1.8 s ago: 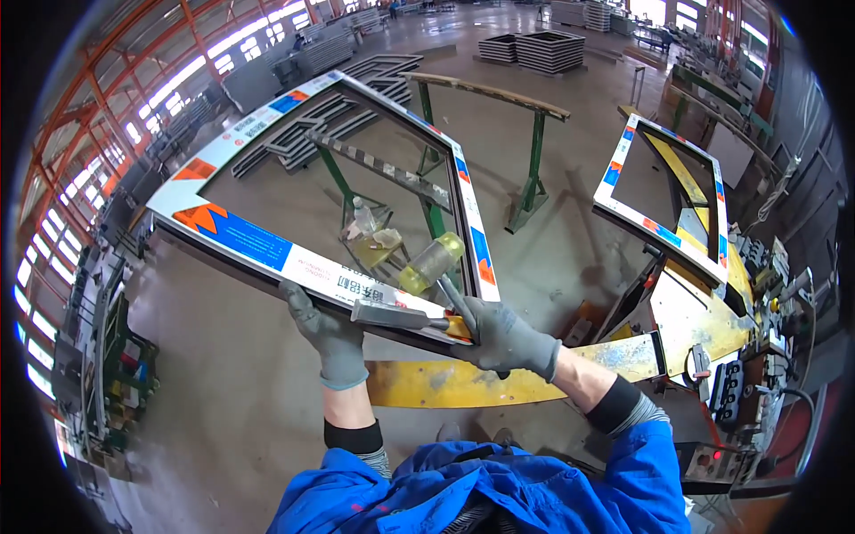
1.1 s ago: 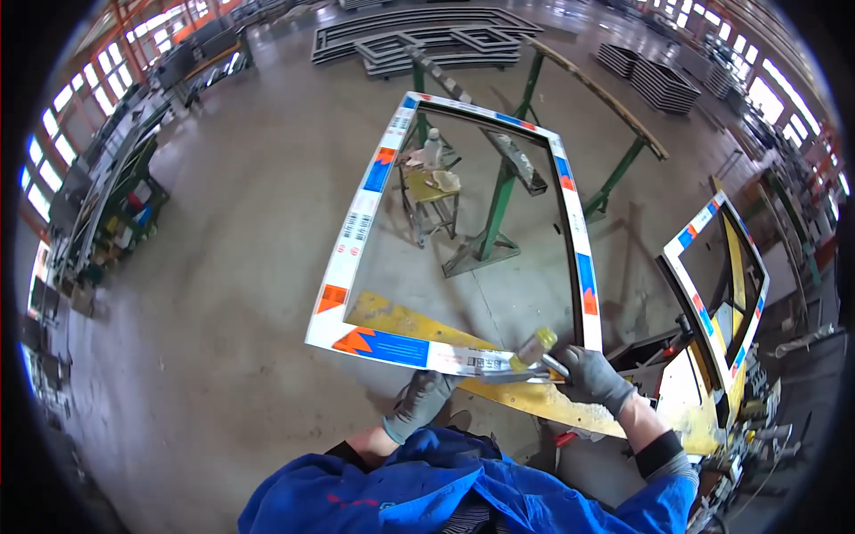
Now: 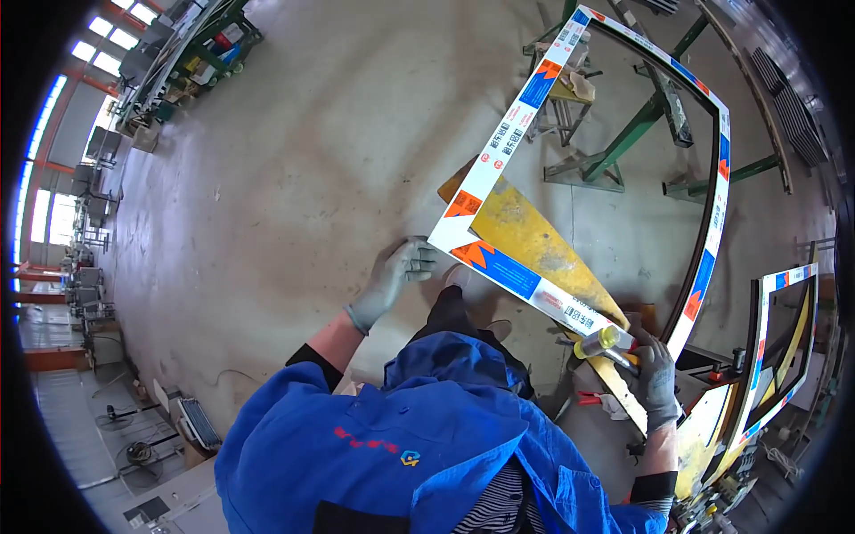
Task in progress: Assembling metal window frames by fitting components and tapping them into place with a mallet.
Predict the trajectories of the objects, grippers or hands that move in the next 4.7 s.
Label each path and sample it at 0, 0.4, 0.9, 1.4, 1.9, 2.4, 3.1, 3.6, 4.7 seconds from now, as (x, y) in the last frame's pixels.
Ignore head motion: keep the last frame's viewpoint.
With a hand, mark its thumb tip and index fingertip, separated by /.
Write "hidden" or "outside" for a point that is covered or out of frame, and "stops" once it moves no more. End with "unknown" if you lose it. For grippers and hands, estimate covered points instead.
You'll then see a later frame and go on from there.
white window frame with blue and orange film: (601, 187) (591, 185) (601, 197) (601, 197) (594, 194) (587, 199) (588, 209) (596, 208) (599, 190)
mallet with yellow plastic head: (609, 350) (601, 360) (455, 333) (431, 338) (388, 277) (401, 227) (409, 218) (414, 216) (355, 257)
flat metal file with yellow handle: (524, 314) (480, 306) (418, 295) (407, 225) (502, 254) (504, 256) (497, 270) (499, 271) (408, 199)
left hand: (415, 245)/(427, 242) (436, 238)/(431, 251) (406, 292)/(409, 291) (408, 270)/(428, 279) (498, 236)/(504, 236) (495, 237)/(502, 240) (490, 249)/(497, 248) (492, 250)/(499, 247) (416, 198)/(428, 197)
right hand: (619, 365)/(638, 353) (596, 367)/(615, 359) (410, 338)/(422, 333) (393, 332)/(407, 321) (383, 280)/(393, 260) (388, 226)/(406, 204) (396, 211)/(416, 192) (402, 208)/(416, 193) (348, 245)/(364, 236)

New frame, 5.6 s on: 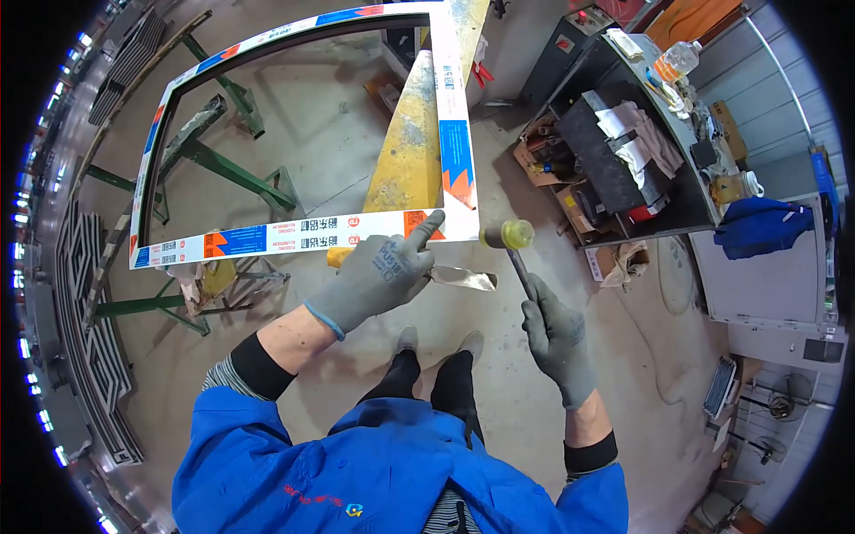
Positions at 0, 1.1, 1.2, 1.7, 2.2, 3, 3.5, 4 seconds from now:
mallet with yellow plastic head: (525, 274) (554, 217) (546, 210) (481, 198) (482, 165) (477, 80) (479, 92) (529, 198)
flat metal file with yellow handle: (430, 272) (471, 299) (479, 296) (493, 271) (498, 260) (499, 285) (482, 291) (387, 225)
left hand: (421, 275)/(410, 265) (459, 302)/(457, 290) (463, 303)/(465, 277) (484, 288)/(475, 246) (488, 276)/(477, 239) (484, 275)/(477, 271) (472, 265)/(468, 272) (410, 236)/(395, 237)
right hand: (531, 307)/(531, 278) (572, 246)/(558, 231) (569, 234)/(554, 220) (526, 199)/(502, 181) (527, 172)/(501, 156) (509, 88)/(489, 95) (513, 98)/(493, 105) (563, 193)/(553, 215)

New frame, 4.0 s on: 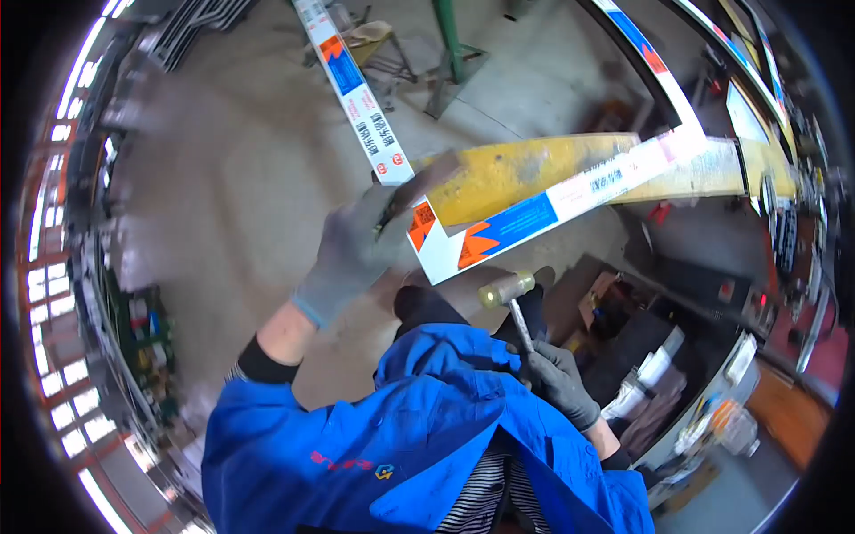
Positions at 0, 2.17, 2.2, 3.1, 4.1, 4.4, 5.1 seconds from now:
white window frame with blue and orange film: (494, 93) (475, 82) (476, 83) (471, 53) (495, 94) (495, 94) (471, 90)
mallet with yellow plastic head: (517, 316) (401, 297) (398, 289) (422, 313) (507, 340) (485, 327) (435, 319)
flat metal file with yellow handle: (407, 194) (519, 212) (520, 213) (515, 212) (401, 303) (404, 242) (473, 196)
left hand: (406, 219)/(400, 206) (497, 211)/(496, 196) (497, 211)/(496, 195) (495, 211)/(499, 197) (380, 293)/(428, 266) (393, 247)/(421, 219) (460, 192)/(472, 181)
right hand: (530, 352)/(510, 346) (395, 301)/(391, 277) (392, 298)/(386, 273) (401, 326)/(397, 300) (497, 369)/(482, 356) (481, 360)/(457, 349) (426, 340)/(402, 319)

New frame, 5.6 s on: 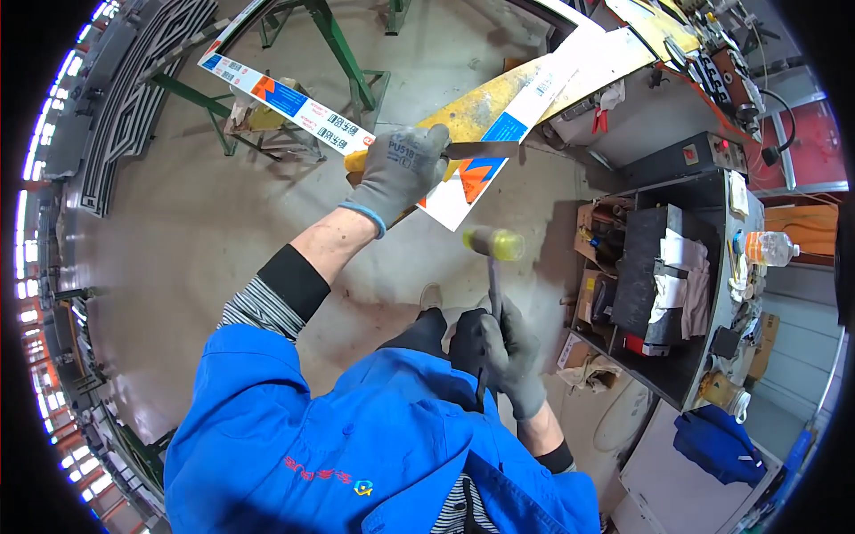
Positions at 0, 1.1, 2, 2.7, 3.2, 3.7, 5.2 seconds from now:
white window frame with blue and orange film: (394, 73) (399, 65) (396, 66) (396, 66) (400, 57) (397, 60) (414, 83)
mallet with yellow plastic head: (493, 276) (483, 262) (534, 287) (633, 141) (632, 74) (628, 75) (631, 95)
flat metal file with yellow handle: (448, 152) (457, 152) (429, 272) (529, 95) (586, 59) (582, 59) (607, 116)
left hand: (437, 154)/(438, 144) (443, 153)/(442, 145) (416, 270)/(450, 226) (526, 100)/(534, 86) (579, 64)/(587, 37) (573, 66)/(578, 30) (601, 124)/(611, 84)
right hand: (489, 317)/(486, 296) (495, 299)/(495, 272) (528, 325)/(530, 299) (630, 167)/(623, 154) (642, 92)/(626, 89) (642, 89)/(623, 90) (630, 112)/(624, 115)

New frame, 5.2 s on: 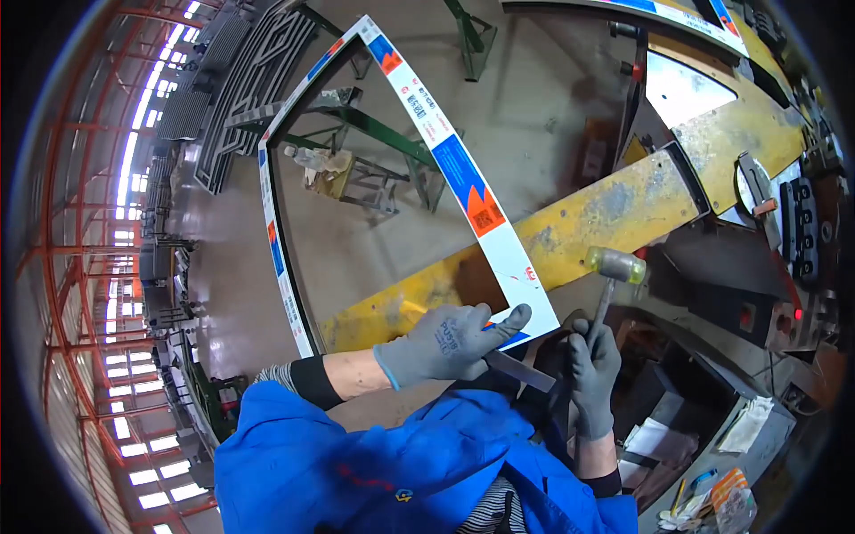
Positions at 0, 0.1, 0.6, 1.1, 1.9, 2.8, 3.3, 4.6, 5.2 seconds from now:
white window frame with blue and orange film: (387, 234) (387, 222) (390, 211) (382, 210) (384, 205) (409, 214) (419, 225) (413, 205) (411, 204)
mallet with yellow plastic head: (605, 296) (601, 280) (585, 347) (546, 352) (559, 343) (592, 366) (574, 362) (579, 360) (565, 360)
flat metal file with yellow handle: (494, 358) (493, 354) (481, 344) (481, 343) (480, 339) (490, 341) (499, 342) (514, 349) (510, 351)
left hand: (500, 355)/(532, 310) (494, 356)/(533, 313) (476, 338)/(514, 299) (472, 336)/(519, 303) (474, 333)/(520, 300) (484, 335)/(523, 303) (491, 344)/(526, 304) (518, 335)/(540, 323) (522, 338)/(531, 330)
right hand: (573, 333)/(577, 325) (569, 322)/(574, 315) (579, 374)/(556, 364) (546, 381)/(516, 370) (551, 366)/(527, 374) (569, 403)/(586, 377) (556, 401)/(573, 368) stops

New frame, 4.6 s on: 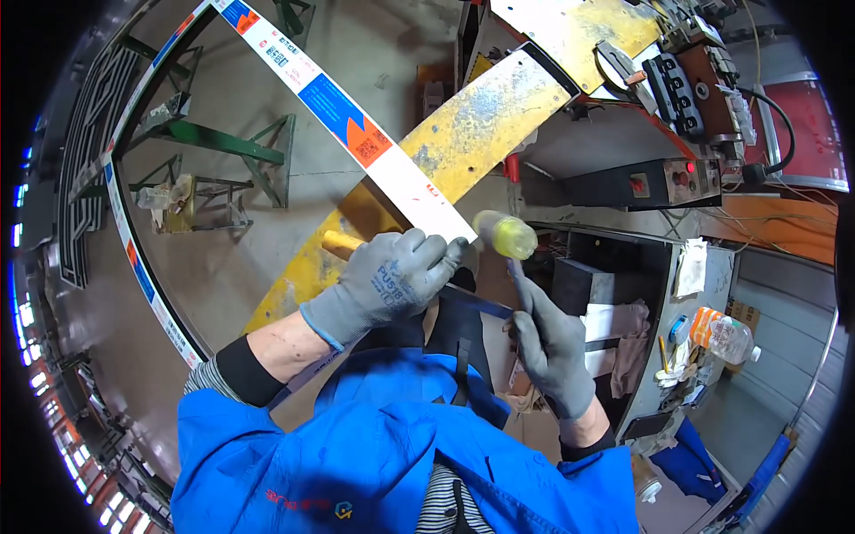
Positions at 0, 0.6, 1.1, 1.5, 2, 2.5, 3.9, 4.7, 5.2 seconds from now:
white window frame with blue and orange film: (267, 194) (262, 197) (265, 198) (284, 203) (272, 203) (211, 204) (102, 209) (144, 246) (198, 170)
mallet with yellow plastic head: (516, 267) (502, 273) (552, 284) (540, 286) (494, 268) (447, 164) (206, 44) (257, 384) (211, 319)
flat metal file with yellow handle: (441, 287) (438, 291) (436, 283) (428, 284) (383, 309) (251, 312) (44, 237) hidden (280, 7)
left hand: (438, 271)/(456, 247) (444, 273)/(450, 258) (433, 271)/(467, 237) (421, 274)/(464, 231) (372, 305)/(410, 266) (249, 323)/(246, 302) (51, 257)/(46, 259) unknown
right hand: (520, 314)/(521, 276) (520, 318)/(519, 282) (545, 327)/(541, 299) (533, 332)/(525, 314) (504, 319)/(504, 291) (452, 225)/(457, 225) (189, 73)/(197, 84) (217, 389)/(220, 380) (187, 326)/(190, 322)

